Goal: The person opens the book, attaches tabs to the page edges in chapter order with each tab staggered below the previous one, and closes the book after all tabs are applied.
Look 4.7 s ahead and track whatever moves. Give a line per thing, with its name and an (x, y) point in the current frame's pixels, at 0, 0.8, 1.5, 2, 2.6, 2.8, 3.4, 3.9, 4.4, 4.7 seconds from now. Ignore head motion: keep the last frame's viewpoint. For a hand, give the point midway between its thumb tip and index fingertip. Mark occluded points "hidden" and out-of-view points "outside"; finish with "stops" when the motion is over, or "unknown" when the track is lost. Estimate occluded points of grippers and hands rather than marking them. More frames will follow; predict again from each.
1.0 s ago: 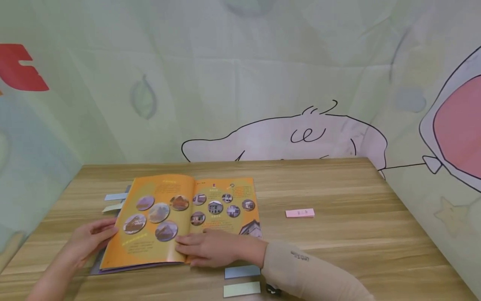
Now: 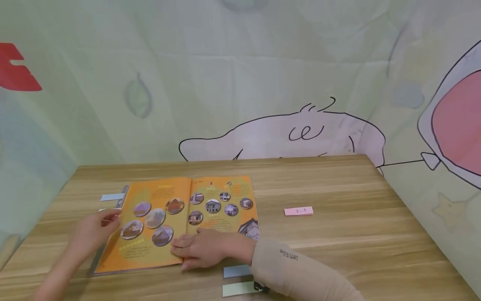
right hand: (168, 257) (167, 256) (169, 254) (173, 244) (221, 217) (238, 210) (272, 206) (288, 210) (287, 215) (286, 216)

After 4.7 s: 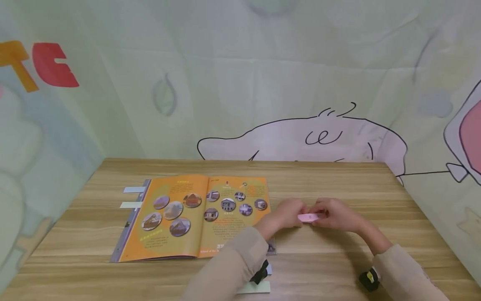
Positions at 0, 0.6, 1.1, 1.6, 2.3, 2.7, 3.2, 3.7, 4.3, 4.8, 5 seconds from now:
pink sticky note pad: (310, 218) (306, 219) (300, 234) (292, 249) (274, 261) (269, 265) (267, 263) (267, 262) (265, 261) (264, 263) (265, 268)
pink tab with handwriting: (310, 217) (306, 218) (300, 233) (292, 248) (274, 261) (269, 264) (267, 262) (267, 261) (265, 259) (264, 262) (265, 264)
left hand: (293, 219) (290, 219) (282, 234) (274, 249) (256, 262) (252, 266) (252, 264) (252, 262) (250, 260) (249, 263) (250, 267)
right hand: (300, 219) (296, 221) (291, 235) (283, 250) (263, 263) (258, 265) (256, 261) (259, 259) (263, 260) stops

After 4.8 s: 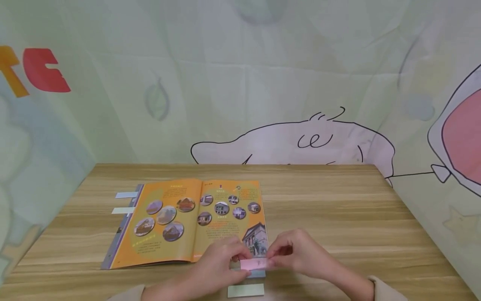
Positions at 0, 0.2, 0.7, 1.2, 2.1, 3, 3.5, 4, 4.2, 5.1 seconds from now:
pink sticky note pad: (257, 264) (258, 269) (255, 290) hidden hidden hidden hidden hidden hidden hidden
pink tab with handwriting: (257, 263) (257, 265) (261, 260) (262, 259) (269, 231) (272, 221) stops
left hand: (243, 266) (243, 269) (240, 291) outside (236, 286) (250, 234) (254, 234) (258, 232) (257, 231) (252, 227)
right hand: (257, 260) (259, 258) (262, 254) (262, 253) (267, 226) (267, 216) stops

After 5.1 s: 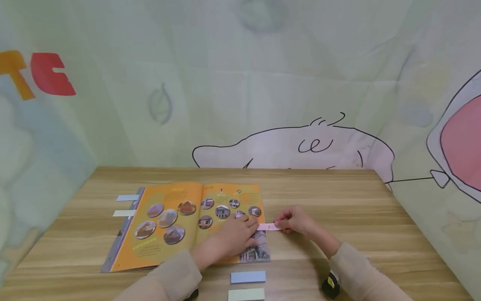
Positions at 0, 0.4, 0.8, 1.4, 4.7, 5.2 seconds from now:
left hand: (252, 231) (253, 238) (258, 233) (222, 229) unknown
right hand: (265, 222) (265, 222) (265, 222) (268, 219) (183, 226) (183, 225)

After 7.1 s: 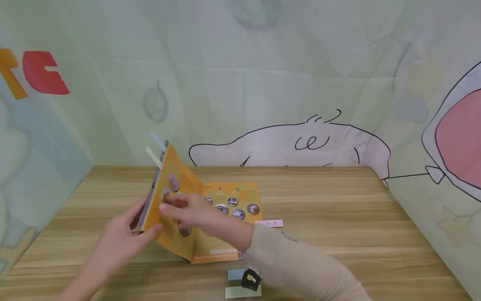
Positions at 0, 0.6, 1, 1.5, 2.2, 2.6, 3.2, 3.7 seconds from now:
purple picture book with orange pages: (195, 217) (205, 216) (210, 217) (214, 215) (220, 211) (224, 213) (229, 216) hidden
left hand: (150, 208) (179, 217) (190, 224) (199, 224) (210, 232) (211, 239) (214, 247) unknown
right hand: (156, 203) (175, 190) (185, 192) (198, 194) (218, 198) (231, 204) (248, 215) unknown

